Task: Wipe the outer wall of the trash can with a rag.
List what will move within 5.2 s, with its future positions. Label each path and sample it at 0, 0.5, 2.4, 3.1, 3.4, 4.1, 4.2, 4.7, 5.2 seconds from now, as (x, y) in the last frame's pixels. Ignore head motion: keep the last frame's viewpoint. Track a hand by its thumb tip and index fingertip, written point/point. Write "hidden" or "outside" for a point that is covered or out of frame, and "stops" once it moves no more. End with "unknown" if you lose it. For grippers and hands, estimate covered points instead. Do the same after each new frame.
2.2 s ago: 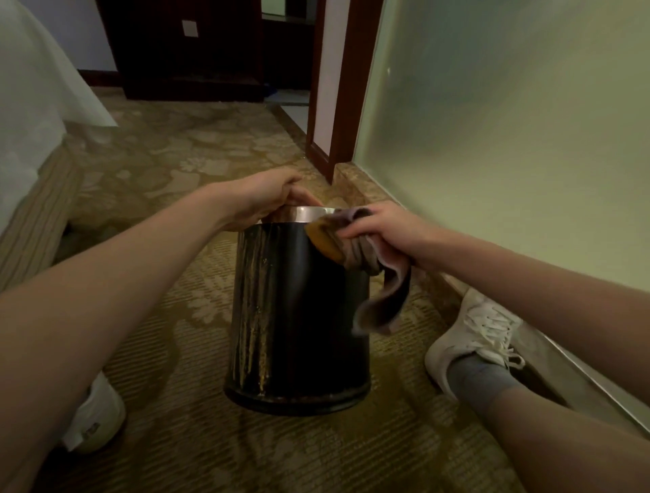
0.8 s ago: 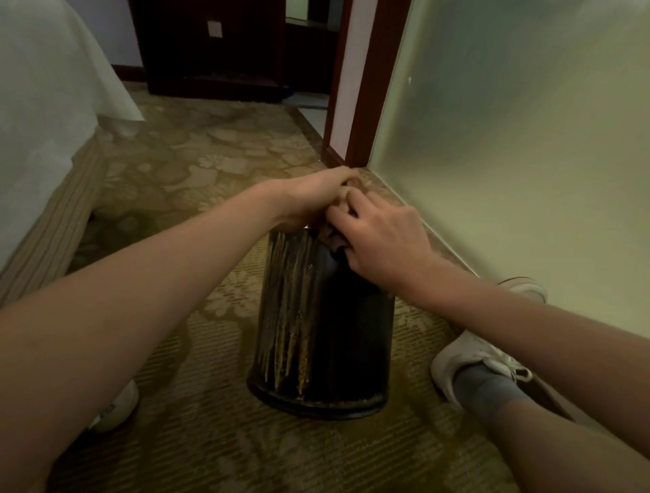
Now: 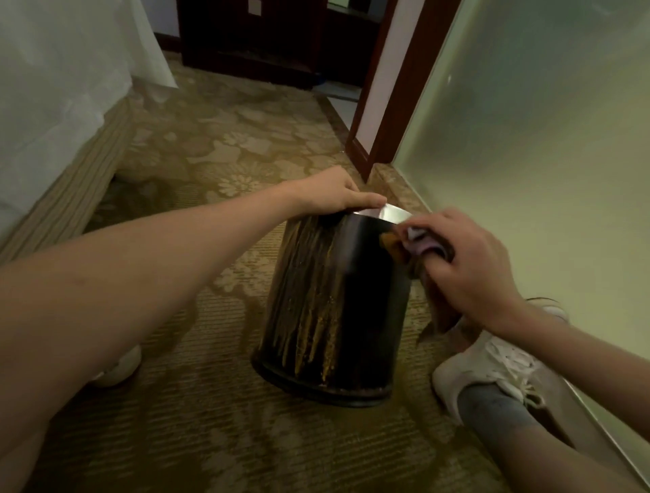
black trash can with silver rim: (335, 303) (310, 292) (326, 298) (333, 302) (330, 309) (339, 304) (339, 307) (337, 311) (341, 302)
stained purple rag: (418, 254) (361, 224) (391, 309) (388, 380) (399, 231) (358, 436) (384, 362) (351, 284) (386, 394)
left hand: (388, 201)/(342, 204) (347, 179)/(345, 199) (378, 170)/(379, 208) (382, 190)/(382, 211) (379, 215)/(379, 218) (378, 209)/(374, 225) (378, 207)/(374, 223) (377, 209)/(375, 217) (385, 203)/(353, 216)
right hand: (423, 243)/(402, 223) (352, 215)/(343, 197) (376, 290)/(360, 274) (372, 342)/(345, 323) (391, 223)/(384, 204) (334, 403)/(306, 384) (362, 335)/(335, 311) (345, 296)/(340, 271) (356, 367)/(336, 349)

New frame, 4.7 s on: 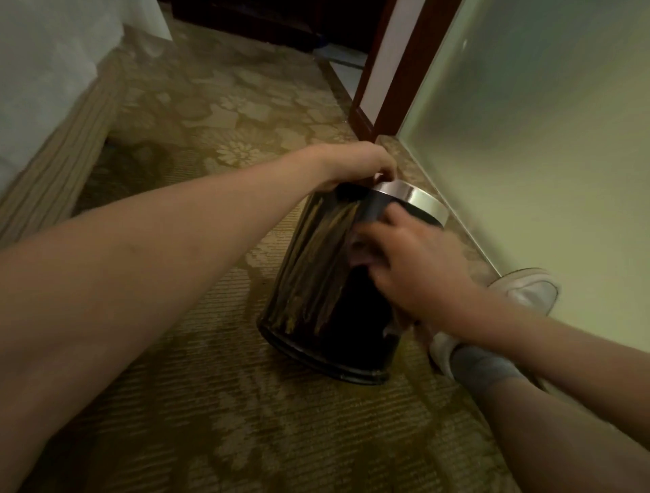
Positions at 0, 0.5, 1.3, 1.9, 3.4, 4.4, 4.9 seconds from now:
black trash can with silver rim: (347, 282) (352, 273) (327, 267) (341, 263) (346, 271) (356, 270) (362, 266)
stained purple rag: (366, 254) (400, 360) (381, 198) (371, 370) (407, 219) (381, 264) (423, 249)
left hand: (393, 178)/(391, 187) (403, 172)/(368, 185) (355, 163)/(372, 180) (378, 162)/(379, 178) (380, 171)/(382, 180) (370, 159)/(376, 170) (377, 158)/(382, 171)
right hand: (360, 266)/(355, 241) (371, 334)/(350, 317) (370, 195)/(363, 169) (351, 355)/(327, 340) (393, 221)/(381, 200) (373, 278)/(361, 254) (401, 219)/(389, 207)

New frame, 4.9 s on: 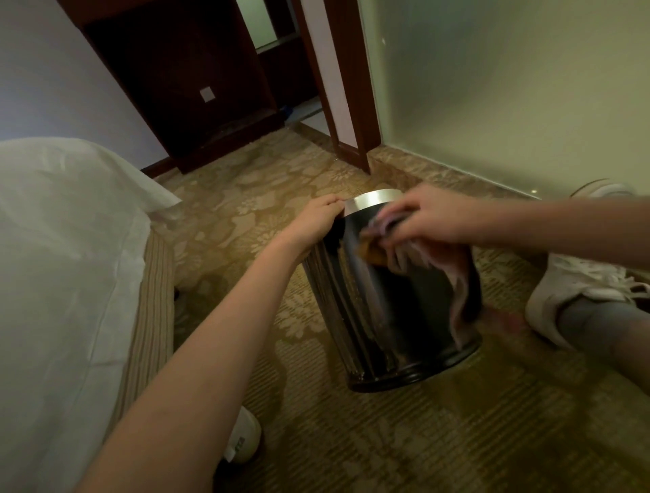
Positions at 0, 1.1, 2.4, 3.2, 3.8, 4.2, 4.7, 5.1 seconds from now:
black trash can with silver rim: (388, 293) (353, 310) (338, 309) (338, 316) (358, 299) (376, 296) (392, 294) (364, 304)
stained purple rag: (418, 256) (498, 240) (424, 399) (427, 368) (451, 372) (487, 344) (481, 380) (479, 376)
left hand: (344, 202)/(356, 207) (290, 210)/(296, 232) (320, 241)/(294, 255) (294, 255)/(276, 281) (350, 209)/(341, 231) (348, 210)/(348, 237) (383, 194)/(368, 227) (363, 195)/(344, 226)
right hand: (383, 243)/(368, 239) (461, 212)/(460, 210) (424, 376)/(429, 377) (415, 328)/(414, 333) (453, 337)/(459, 325) (483, 304)/(486, 300) (497, 335)/(511, 323) (469, 340)/(461, 338)

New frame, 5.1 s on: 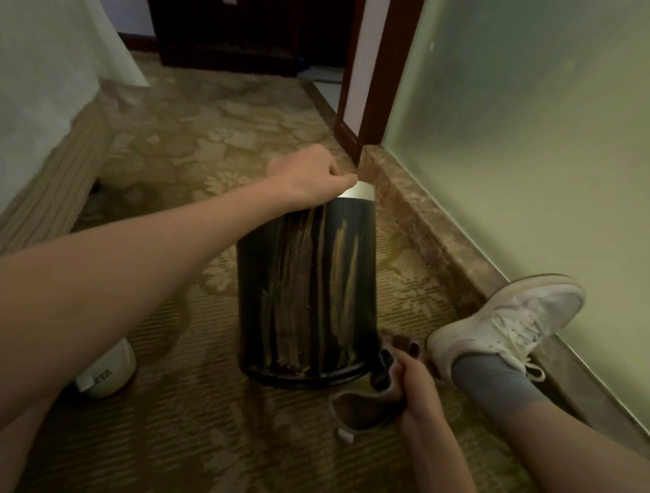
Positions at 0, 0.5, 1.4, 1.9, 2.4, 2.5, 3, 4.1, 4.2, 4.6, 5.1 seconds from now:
black trash can with silver rim: (308, 285) (281, 285) (287, 280) (282, 278) (290, 275) (287, 276) (280, 278) (297, 270) (297, 271) (292, 284) (301, 279)
stained purple rag: (378, 391) (352, 225) (381, 313) (323, 225) (317, 338) (346, 248) (312, 230) (295, 363) (297, 383) (359, 243) (306, 347)
left hand: (357, 176)/(324, 197) (304, 177)/(314, 191) (314, 173)/(320, 185) (294, 173)/(318, 179) (306, 171)/(324, 175) (303, 173)/(322, 174) (290, 169)/(315, 174) (309, 165)/(322, 176) (313, 165)/(326, 176) (307, 167)/(330, 177) (315, 169)/(333, 179)
right hand: (383, 357)/(377, 352) (349, 217)/(343, 191) (346, 295)/(336, 285) (323, 228)/(306, 200) (319, 325)/(293, 306) (336, 240)/(316, 218) (311, 254)/(298, 229) (297, 377)/(279, 350) (299, 398)/(280, 371) (342, 213)/(337, 207) (305, 358)/(288, 328)

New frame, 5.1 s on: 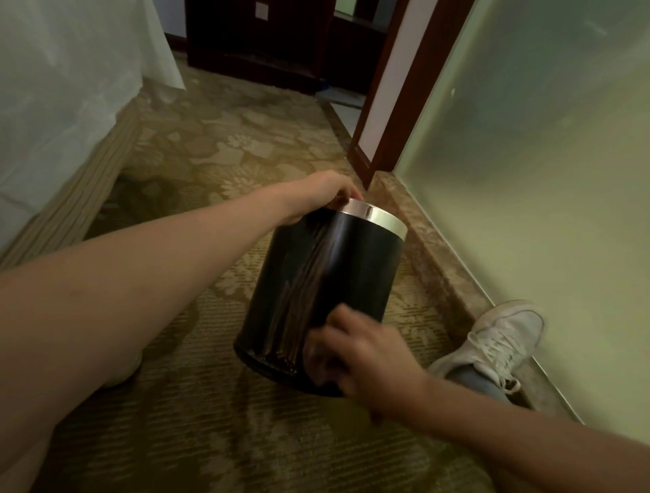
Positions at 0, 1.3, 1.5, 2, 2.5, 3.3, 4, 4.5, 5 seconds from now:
black trash can with silver rim: (323, 295) (330, 296) (323, 303) (326, 299) (334, 301) (348, 309) (348, 301) (332, 290) (323, 286)
stained purple rag: (325, 361) (378, 373) (369, 256) (326, 275) (380, 377) (358, 428) (348, 433) (439, 358) (435, 309)
left hand: (350, 195)/(364, 205) (354, 203)/(353, 209) (354, 204)/(352, 213) (345, 200)/(351, 203) (355, 205)/(359, 209) (370, 212)/(370, 226) (379, 202)/(346, 223) (344, 197)/(317, 219) (320, 197)/(300, 221)
right hand: (322, 371)/(310, 341) (345, 337)/(331, 325) (360, 236)/(362, 216) (328, 292)/(321, 269) (347, 352)/(335, 325) (324, 392)/(311, 369) (319, 413)/(307, 388) (468, 346)/(456, 339) (491, 320)/(460, 306)

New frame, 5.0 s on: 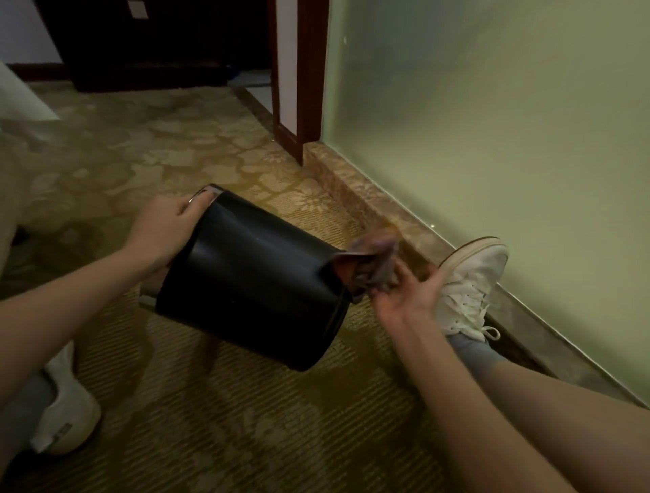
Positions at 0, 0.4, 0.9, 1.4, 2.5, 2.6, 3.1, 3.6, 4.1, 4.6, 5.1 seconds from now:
black trash can with silver rim: (251, 278) (254, 279) (264, 275) (271, 269) (260, 272) (267, 266) (267, 277) (265, 283) (248, 296) (268, 277) (274, 284)
stained purple rag: (368, 262) (363, 264) (367, 255) (363, 310) (363, 274) (370, 251) (347, 343) (376, 295) (342, 344) (375, 260) (359, 344)
left hand: (211, 191)/(206, 221) (215, 191)/(204, 227) (227, 193)/(225, 219) (243, 188)/(239, 213) (230, 208)/(236, 202) (238, 212)/(239, 197) (232, 211)/(232, 206) (243, 214)/(254, 202) (220, 218)/(230, 220) (237, 222)/(245, 206) (245, 211)/(248, 206)
right hand: (419, 255)/(389, 251) (345, 265)/(358, 275) (357, 261)/(361, 267) (352, 306)/(360, 304) (354, 270)/(352, 278) (359, 254)/(355, 262) (335, 335)/(351, 325) (363, 287)/(364, 299) (327, 334)/(351, 327) (361, 264)/(359, 276) (345, 337)/(364, 331)

